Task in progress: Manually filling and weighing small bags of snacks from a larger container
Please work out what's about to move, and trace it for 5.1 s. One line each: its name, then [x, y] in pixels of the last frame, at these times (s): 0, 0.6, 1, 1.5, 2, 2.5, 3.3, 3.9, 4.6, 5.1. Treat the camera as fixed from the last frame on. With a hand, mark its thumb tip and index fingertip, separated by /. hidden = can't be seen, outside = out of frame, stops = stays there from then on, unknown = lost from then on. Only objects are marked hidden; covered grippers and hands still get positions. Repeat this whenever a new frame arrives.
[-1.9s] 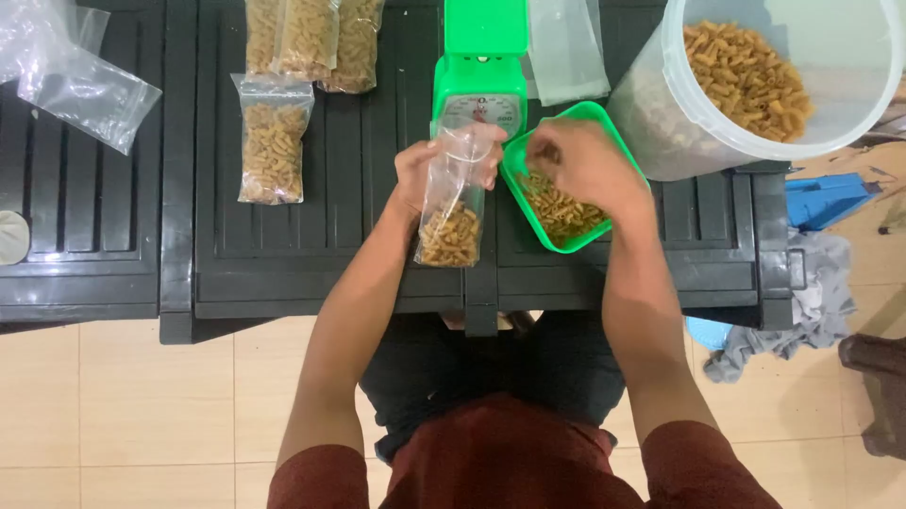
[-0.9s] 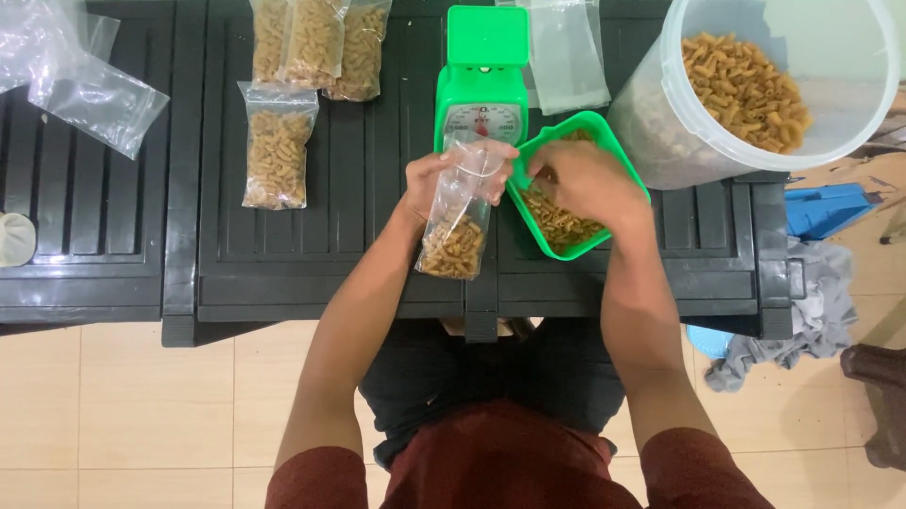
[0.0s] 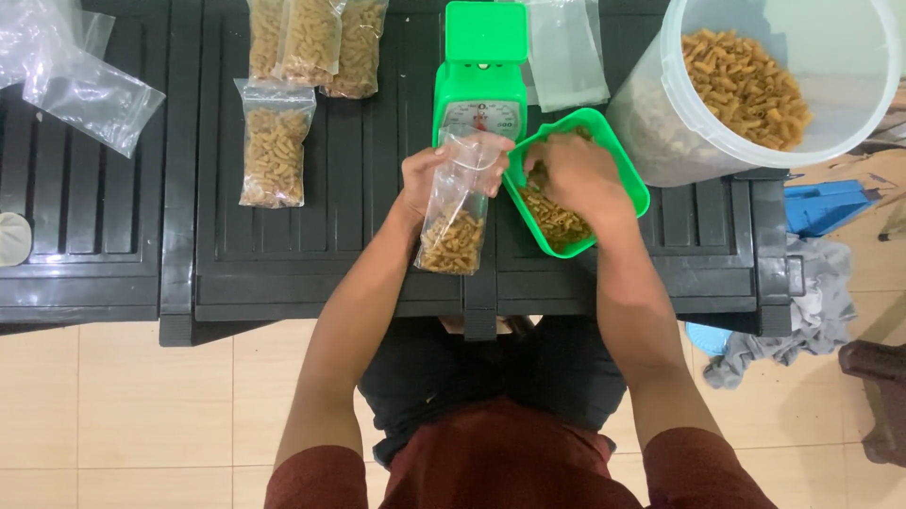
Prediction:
left hand: [443, 151]/[510, 143] [459, 167]/[523, 164] [447, 154]/[513, 147] [459, 159]/[514, 150] [448, 153]/[515, 145] [449, 155]/[515, 144] [454, 158]/[516, 149] [457, 164]/[518, 157] [452, 159]/[515, 151] [457, 164]/[522, 158]
right hand: [547, 185]/[530, 172] [513, 135]/[510, 138] [533, 182]/[530, 170] [501, 140]/[502, 134] [571, 174]/[552, 148] [567, 172]/[553, 162] [555, 164]/[541, 153] [514, 142]/[516, 134] [546, 168]/[534, 159] [544, 128]/[551, 125]

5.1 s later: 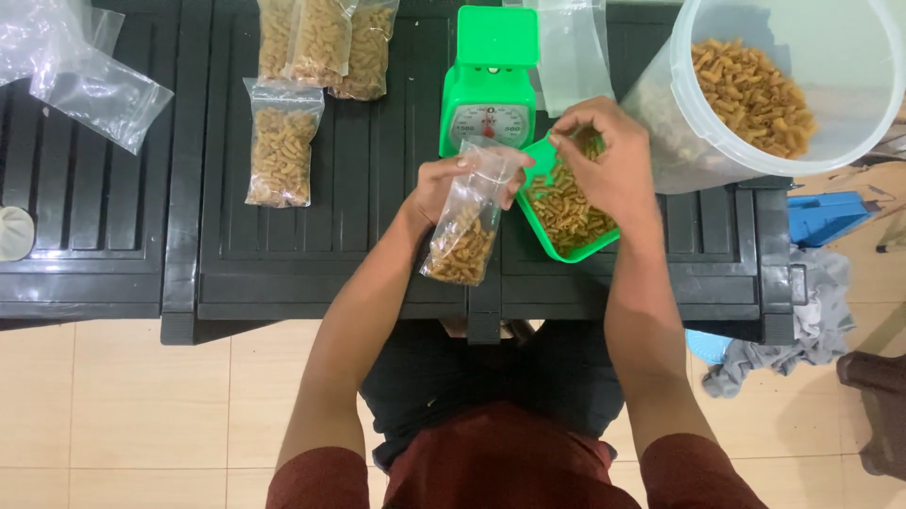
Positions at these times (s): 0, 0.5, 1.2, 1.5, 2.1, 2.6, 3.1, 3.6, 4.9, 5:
right hand: [553, 132]/[561, 129] [551, 170]/[544, 162] [534, 138]/[533, 132] [543, 160]/[542, 158] [533, 203]/[532, 194] [519, 157]/[514, 152] [546, 192]/[541, 184] [518, 160]/[511, 156] [533, 204]/[526, 193] [532, 198]/[530, 193]

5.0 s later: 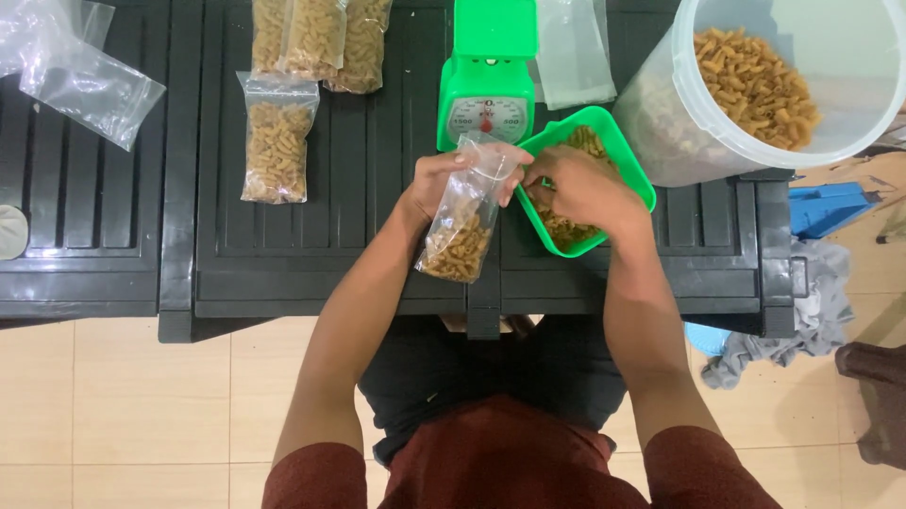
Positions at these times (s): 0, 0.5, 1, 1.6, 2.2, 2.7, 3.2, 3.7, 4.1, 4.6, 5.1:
partly filled clear zip bag of snacks: [466, 213] [469, 222] [469, 216] [471, 226] [458, 201] [470, 226] [462, 211] [462, 206] [464, 207] [467, 216] [482, 184]
left hand: [465, 159]/[526, 156] [475, 169]/[530, 166] [471, 159]/[531, 157] [481, 172]/[534, 166] [443, 147]/[514, 139] [474, 176]/[526, 163] [458, 159]/[523, 151] [452, 142]/[511, 141] [449, 135]/[511, 143] [464, 149]/[515, 159] [465, 177]/[509, 113]
right hand: [532, 192]/[530, 187] [530, 145]/[514, 139] [543, 180]/[536, 168] [518, 150]/[518, 133] [540, 201]/[535, 198] [513, 163]/[514, 129] [554, 189]/[545, 185] [544, 183]/[537, 176] [545, 182]/[535, 177] [524, 141]/[508, 127] [468, 245]/[495, 143]

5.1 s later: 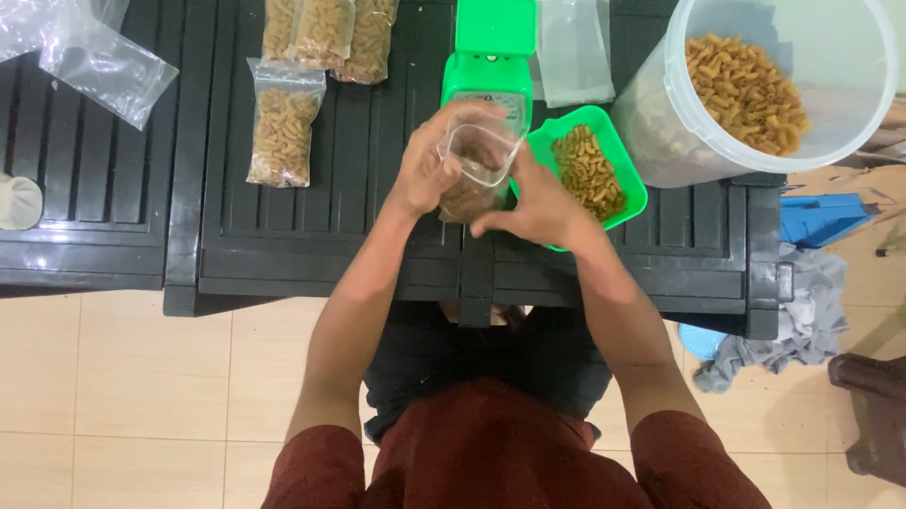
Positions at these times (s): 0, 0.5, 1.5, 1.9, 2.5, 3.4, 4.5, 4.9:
partly filled clear zip bag of snacks: [474, 173] [455, 185] [454, 169] [467, 155] [456, 157] [400, 184] [446, 121] [451, 129]
left hand: [455, 164]/[501, 105] [449, 214]/[436, 159] [445, 212]/[406, 157] [445, 211]/[405, 151] [441, 202]/[398, 145] [429, 231]/[405, 149] [436, 200]/[440, 183] [435, 193]/[436, 210]
right hand: [459, 232]/[489, 135] [455, 228]/[463, 134] [436, 219]/[469, 127] [455, 187]/[470, 138] [437, 210]/[461, 137] [439, 240]/[443, 168] [462, 201]/[474, 158] [458, 214]/[458, 155]

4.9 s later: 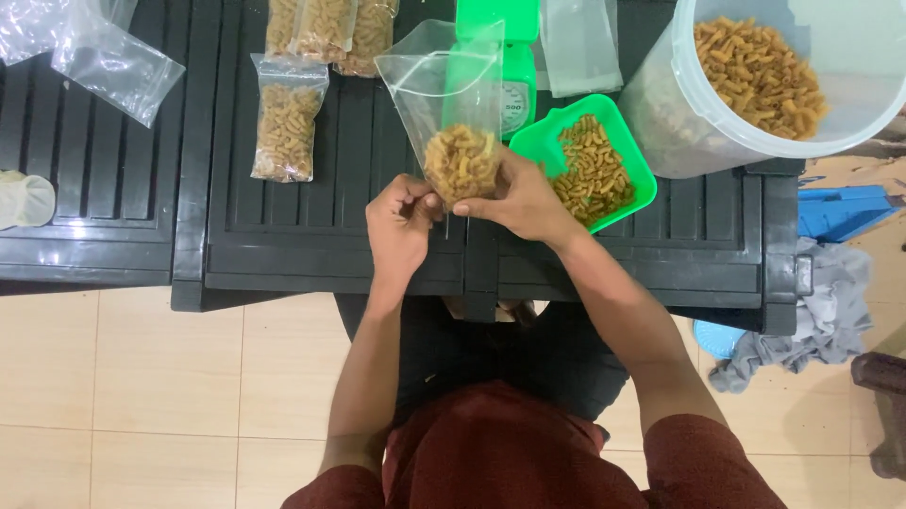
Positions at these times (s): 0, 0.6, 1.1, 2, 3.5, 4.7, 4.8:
partly filled clear zip bag of snacks: [453, 122] [444, 128] [446, 125] [462, 137] [439, 162] [454, 195] [450, 193]
left hand: [437, 187]/[438, 204] [443, 190]/[433, 188] [450, 191]/[423, 194] [441, 180]/[441, 133] [415, 207]/[404, 133] [401, 182]/[481, 109] [393, 165]/[470, 105]
right hand: [460, 208]/[460, 148] [469, 178]/[464, 161] [463, 192]/[470, 161] [468, 185]/[475, 155] [451, 207]/[473, 135] [485, 182]/[484, 171] [533, 172]/[537, 169]

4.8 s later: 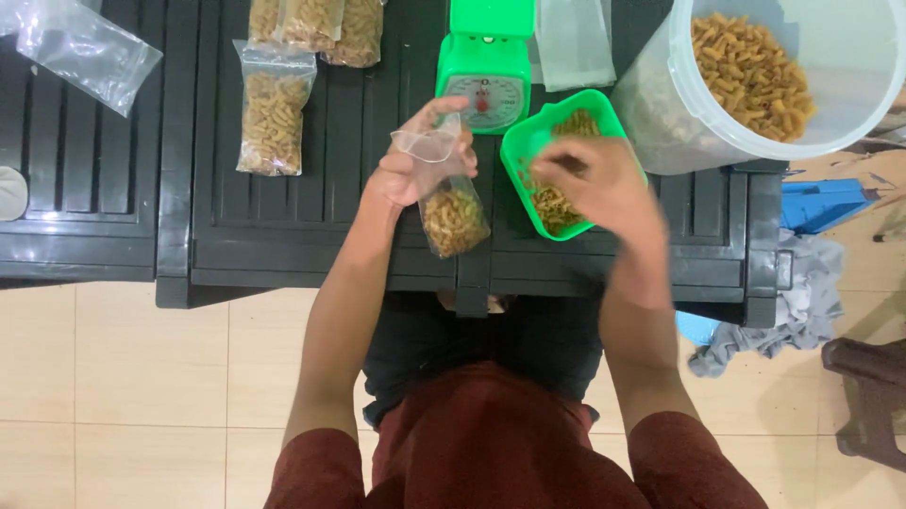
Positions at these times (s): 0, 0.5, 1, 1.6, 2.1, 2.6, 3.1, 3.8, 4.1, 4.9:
partly filled clear zip bag of snacks: [446, 191] [456, 197] [459, 196] [462, 207] stops
left hand: [388, 163]/[466, 100] [417, 118]/[505, 123] [426, 126]/[510, 128] [426, 132]/[520, 139] [430, 118]/[516, 139] [437, 118]/[520, 143] [441, 122]/[522, 145] stops
right hand: [531, 171]/[535, 168] [554, 193]/[547, 183] [546, 158]/[541, 149] [551, 133]/[546, 132] [548, 130]/[539, 126] [536, 127]/[534, 120] [540, 132]/[535, 124] [522, 124]/[531, 113] [529, 126]/[528, 127] [537, 138]/[533, 127]

